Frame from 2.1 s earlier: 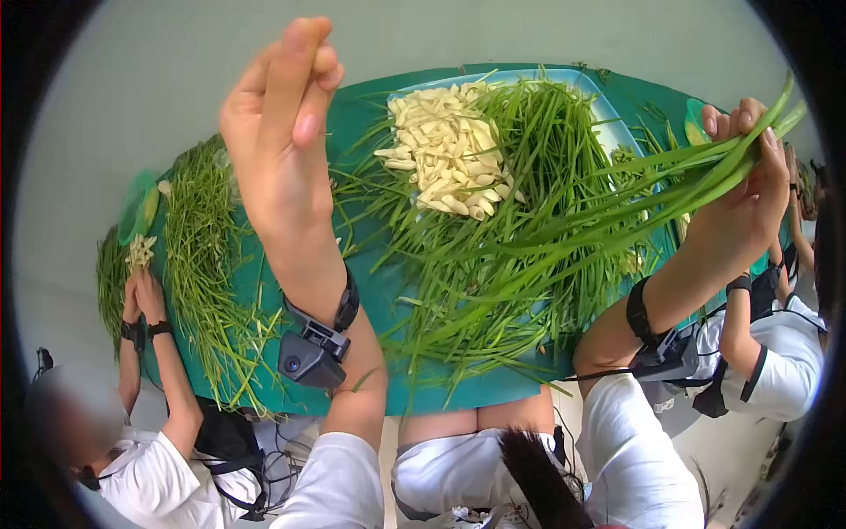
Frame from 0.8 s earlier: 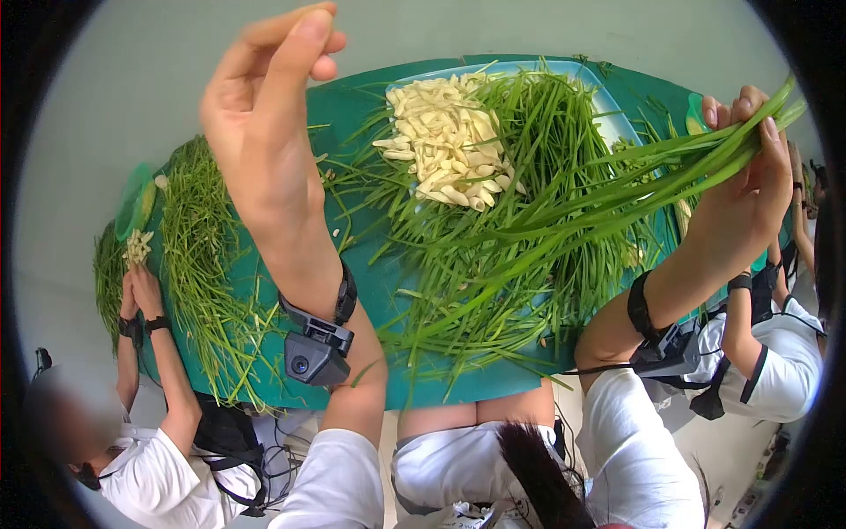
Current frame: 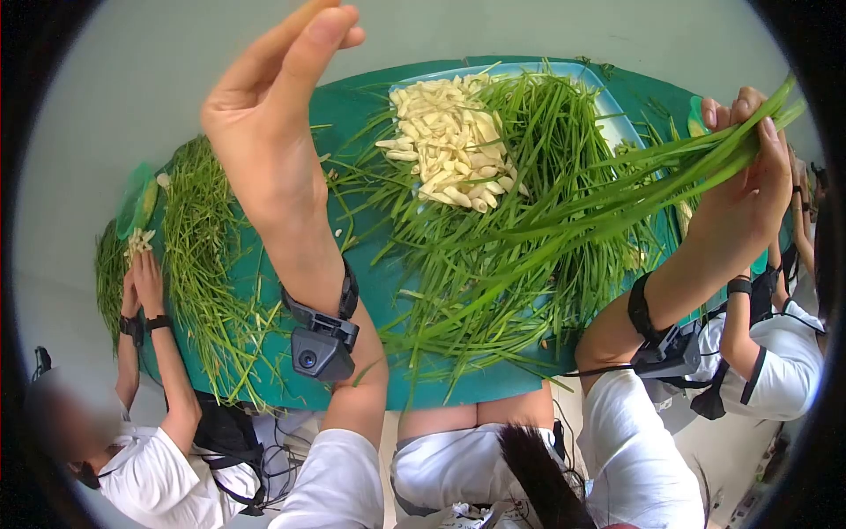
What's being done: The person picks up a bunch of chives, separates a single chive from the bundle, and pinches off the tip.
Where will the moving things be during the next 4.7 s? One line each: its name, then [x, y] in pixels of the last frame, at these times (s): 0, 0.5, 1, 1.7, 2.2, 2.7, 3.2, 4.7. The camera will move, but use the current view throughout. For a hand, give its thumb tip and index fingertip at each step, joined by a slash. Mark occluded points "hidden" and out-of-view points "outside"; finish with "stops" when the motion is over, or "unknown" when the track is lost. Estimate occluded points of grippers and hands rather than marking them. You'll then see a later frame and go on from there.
bunch of long green chives: [637, 194] [644, 197] [638, 195] [634, 195] [639, 192] [639, 191] [638, 192] [585, 204]
left hand: [307, 27]/[305, 6] [310, 30]/[303, 12] [329, 38]/[315, 13] [295, 23]/[290, 10] [309, 17]/[303, 5] [324, 16]/outside [352, 23]/[346, 2] [416, 39]/[409, 25]
right hand: [743, 139]/[753, 111] [752, 138]/[761, 112] [728, 130]/[753, 110] [756, 139]/[746, 110] [773, 142]/[743, 115] [777, 148]/[746, 118] [750, 138]/[747, 113] [684, 71]/[658, 80]

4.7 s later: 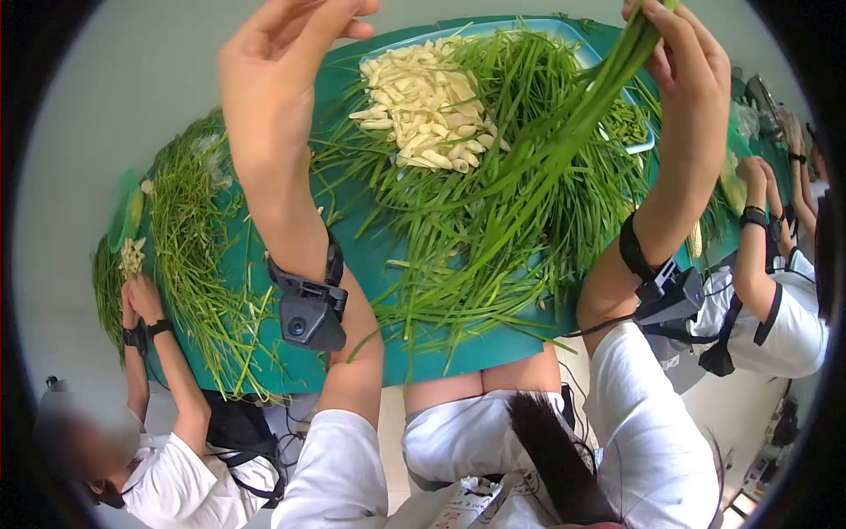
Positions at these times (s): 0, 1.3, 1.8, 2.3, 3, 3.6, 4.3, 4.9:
left hand: outside [344, 7]/[336, 4] [354, 3]/outside [341, 3]/outside outside/[322, 18] outside outside outside
right hand: outside/[624, 5] outside/[576, 18] outside/[580, 19] outside/[586, 17] outside/[579, 22] outside/[573, 21] stops

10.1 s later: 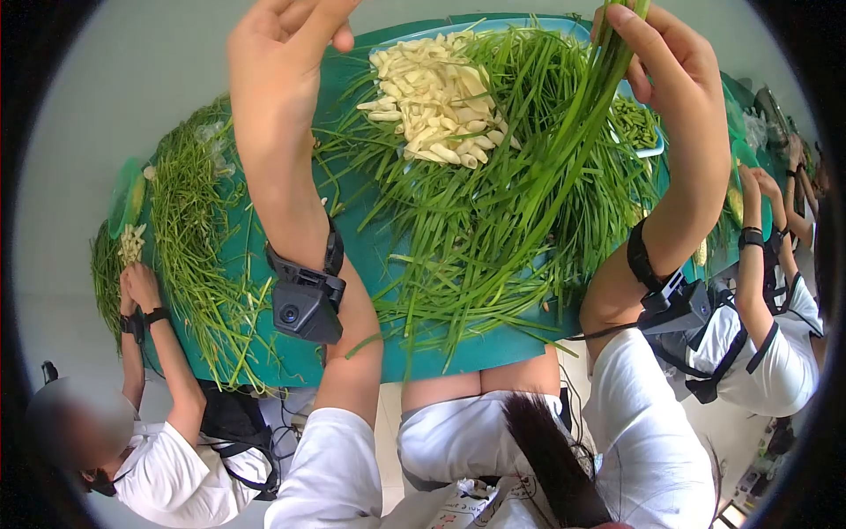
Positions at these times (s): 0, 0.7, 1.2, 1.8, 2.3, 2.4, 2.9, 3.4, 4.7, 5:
bunch of long green chives: [574, 147] [569, 143] [563, 142] [571, 143] [607, 151] [606, 149] [601, 143] [595, 146] [579, 144] [576, 145]
left hand: outside outside/[357, 7] [434, 68]/[422, 88] [441, 60]/[449, 65] [453, 63]/[448, 59] [453, 65]/[451, 61] [446, 68]/[446, 57] [436, 49]/[436, 42] outside outside
right hand: [611, 2]/[603, 33] [610, 15]/[591, 32] [600, 9]/[586, 34] [616, 13]/[595, 33] [699, 32]/[671, 22] [693, 23]/[667, 25] [667, 11]/[647, 21] [683, 18]/[655, 13] [645, 12]/[621, 15] [643, 11]/[619, 14]

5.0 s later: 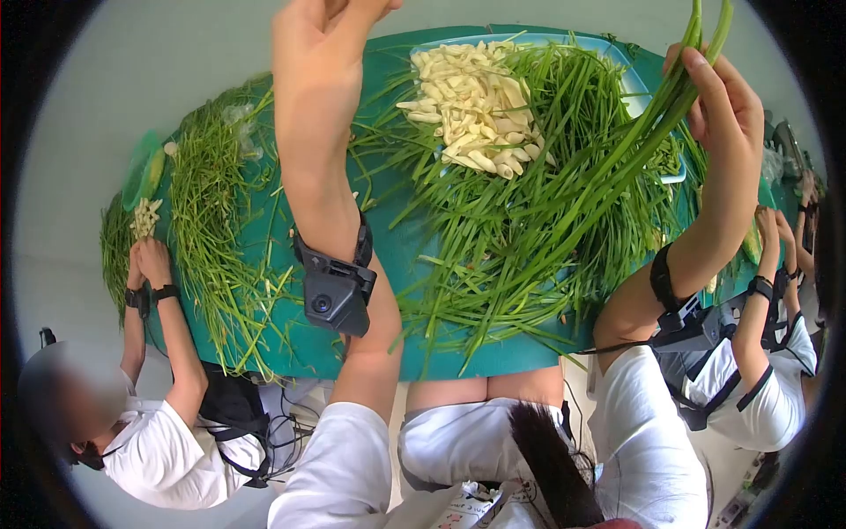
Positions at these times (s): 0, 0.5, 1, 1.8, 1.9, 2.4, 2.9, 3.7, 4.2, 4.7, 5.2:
bunch of long green chives: [619, 172] [622, 171] [625, 169] [622, 170] [623, 166] [622, 168] [621, 168] [618, 165] [624, 168] [624, 168] [598, 159]
left hand: outside outside outside outside outside outside outside/[379, 25] outside outside [428, 3]/outside outside
right hand: [694, 57]/[670, 53] [697, 57]/[671, 55] [698, 58]/[673, 55] [694, 60]/[669, 52] [692, 59]/[669, 50] [691, 58]/[665, 52] [684, 57]/[664, 56] [678, 59]/[656, 50] [684, 52]/[661, 63] [684, 55]/[668, 74] [640, 32]/[628, 57]

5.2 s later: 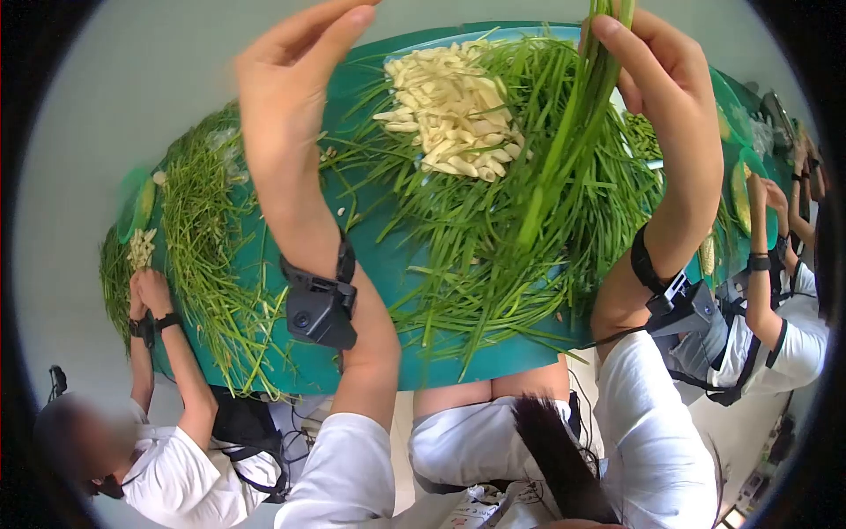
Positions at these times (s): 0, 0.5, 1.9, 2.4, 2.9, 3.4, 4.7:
bunch of long green chives: [568, 148] [558, 162] [599, 139] [603, 148] [610, 153] [609, 154] [597, 152]
left hand: [363, 10]/[359, 1] [380, 7]/outside [396, 4]/[405, 2] [405, 16]/[413, 12] [425, 30]/[431, 25] [424, 16]/[433, 11] [424, 12]/[423, 13]
right hand: [596, 5]/[587, 35] [579, 22]/[575, 59] [620, 24]/[611, 42] [630, 37]/[620, 56] [640, 46]/[626, 62] [639, 47]/[624, 60] [628, 51]/[617, 65]

